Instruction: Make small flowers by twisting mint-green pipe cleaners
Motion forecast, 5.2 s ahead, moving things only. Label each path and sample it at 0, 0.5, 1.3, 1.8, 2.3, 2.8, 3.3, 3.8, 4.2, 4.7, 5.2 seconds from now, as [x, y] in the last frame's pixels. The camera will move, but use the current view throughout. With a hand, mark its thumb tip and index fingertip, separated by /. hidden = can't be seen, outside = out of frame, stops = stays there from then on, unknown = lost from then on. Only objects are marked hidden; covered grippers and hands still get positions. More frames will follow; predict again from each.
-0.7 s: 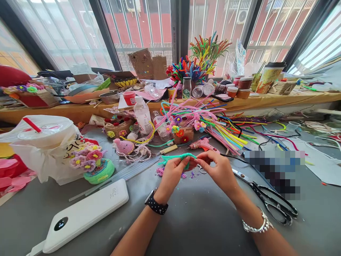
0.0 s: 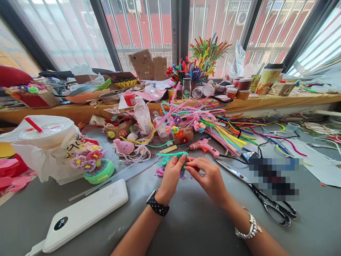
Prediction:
mint-green pipe cleaner bundle: [183, 158] [195, 170] [198, 175] [201, 176] [199, 170] [199, 173] [193, 160] [193, 162] [195, 153] [191, 157] [191, 156]
left hand: [188, 155]/[191, 161] [202, 174]/[198, 186] [185, 159]/[188, 157] [192, 167]/[196, 168] [197, 167]/[198, 175] [201, 174]/[200, 184] [197, 164]/[201, 169] [198, 167]/[200, 177] [189, 158]/[185, 149] [191, 159]/[192, 159] [194, 161]/[192, 157]
right hand: [191, 166]/[189, 169] [195, 164]/[203, 177] [193, 167]/[204, 177] [195, 168]/[206, 177] [197, 159]/[205, 170] [193, 164]/[202, 174] [198, 161]/[198, 163] [196, 160]/[195, 163] [204, 161]/[197, 154] [197, 162]/[197, 148] [195, 162]/[194, 162]

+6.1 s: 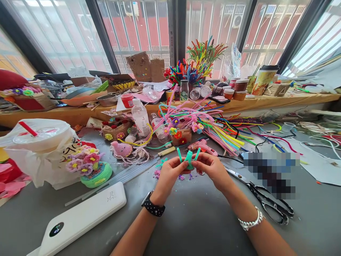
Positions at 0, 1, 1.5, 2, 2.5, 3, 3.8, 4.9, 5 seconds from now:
left hand: [192, 161]/[194, 162] [197, 167]/[192, 162] [200, 170]/[192, 164] [195, 165]/[186, 157] [188, 162]/[181, 155] [191, 164]/[183, 157] [189, 163]/[183, 157] [185, 157]/[186, 154] [185, 157]/[188, 154]
right hand: [192, 163]/[190, 160] [194, 161]/[193, 161] [195, 159]/[194, 160] [200, 157]/[200, 159] [195, 166]/[194, 162] [196, 162]/[194, 161] [202, 155]/[197, 156] [192, 160]/[192, 157] [192, 161]/[190, 156]

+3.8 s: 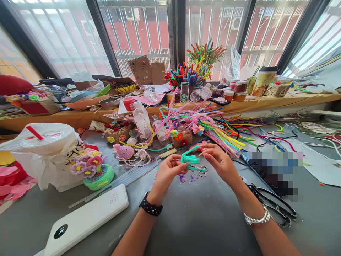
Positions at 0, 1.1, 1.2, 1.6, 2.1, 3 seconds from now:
left hand: [191, 165]/[184, 160] [186, 159]/[187, 156] [187, 159]/[189, 156] [188, 160]/[191, 159] [189, 166]/[193, 160] [188, 171]/[196, 161]
right hand: [203, 158]/[198, 158] [193, 162]/[193, 159] [193, 163]/[191, 158] [201, 157]/[200, 154] [195, 163]/[191, 162] [196, 165]/[197, 166]

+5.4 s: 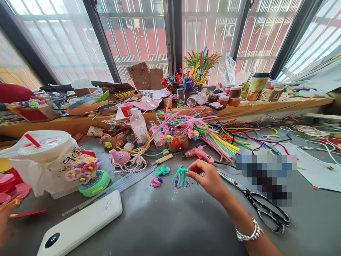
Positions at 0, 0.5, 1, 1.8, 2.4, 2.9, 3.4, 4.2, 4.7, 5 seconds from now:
mint-green pipe cleaner bundle: [181, 175] [180, 176] [181, 175] [182, 182] [182, 182] [183, 181] [180, 179] [181, 172] [182, 172] [181, 175]
red paper flag with yellow stem: hidden hidden [116, 170] [152, 181] [97, 183] [70, 203] [3, 251] stops

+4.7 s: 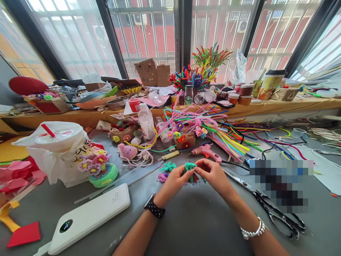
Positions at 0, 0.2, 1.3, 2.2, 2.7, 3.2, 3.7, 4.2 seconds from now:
mint-green pipe cleaner bundle: [190, 169] [190, 172] [195, 169] [195, 170] [198, 171] [194, 167] [192, 165] [195, 169]
left hand: [195, 171]/[196, 178] [197, 174]/[196, 181] [189, 169]/[191, 161] [191, 172]/[196, 170] [191, 176]/[198, 168] [189, 174]/[193, 165] [186, 171]/[192, 164] [193, 173]/[197, 169]
right hand: [194, 168]/[194, 168] [194, 170]/[194, 171] [195, 165]/[196, 169] [196, 164]/[196, 172] [198, 162]/[202, 174] [196, 165]/[200, 176] [194, 172]/[193, 167] [195, 167]/[195, 170]

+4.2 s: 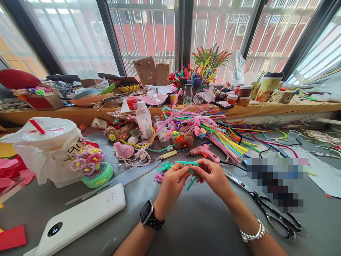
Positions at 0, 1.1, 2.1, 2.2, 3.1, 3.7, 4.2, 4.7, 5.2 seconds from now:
left hand: [191, 173]/[195, 169] [181, 162]/[184, 160] [190, 172]/[189, 163] [189, 170]/[188, 164] [194, 173]/[194, 167] [190, 170]/[188, 170] stops
right hand: [194, 167]/[193, 170] [192, 168]/[191, 172] [192, 171]/[193, 172] [191, 171]/[193, 171] [191, 170]/[189, 170] [189, 173]/[188, 174] [189, 172]/[189, 178] [190, 172]/[190, 174] [191, 170]/[190, 168]

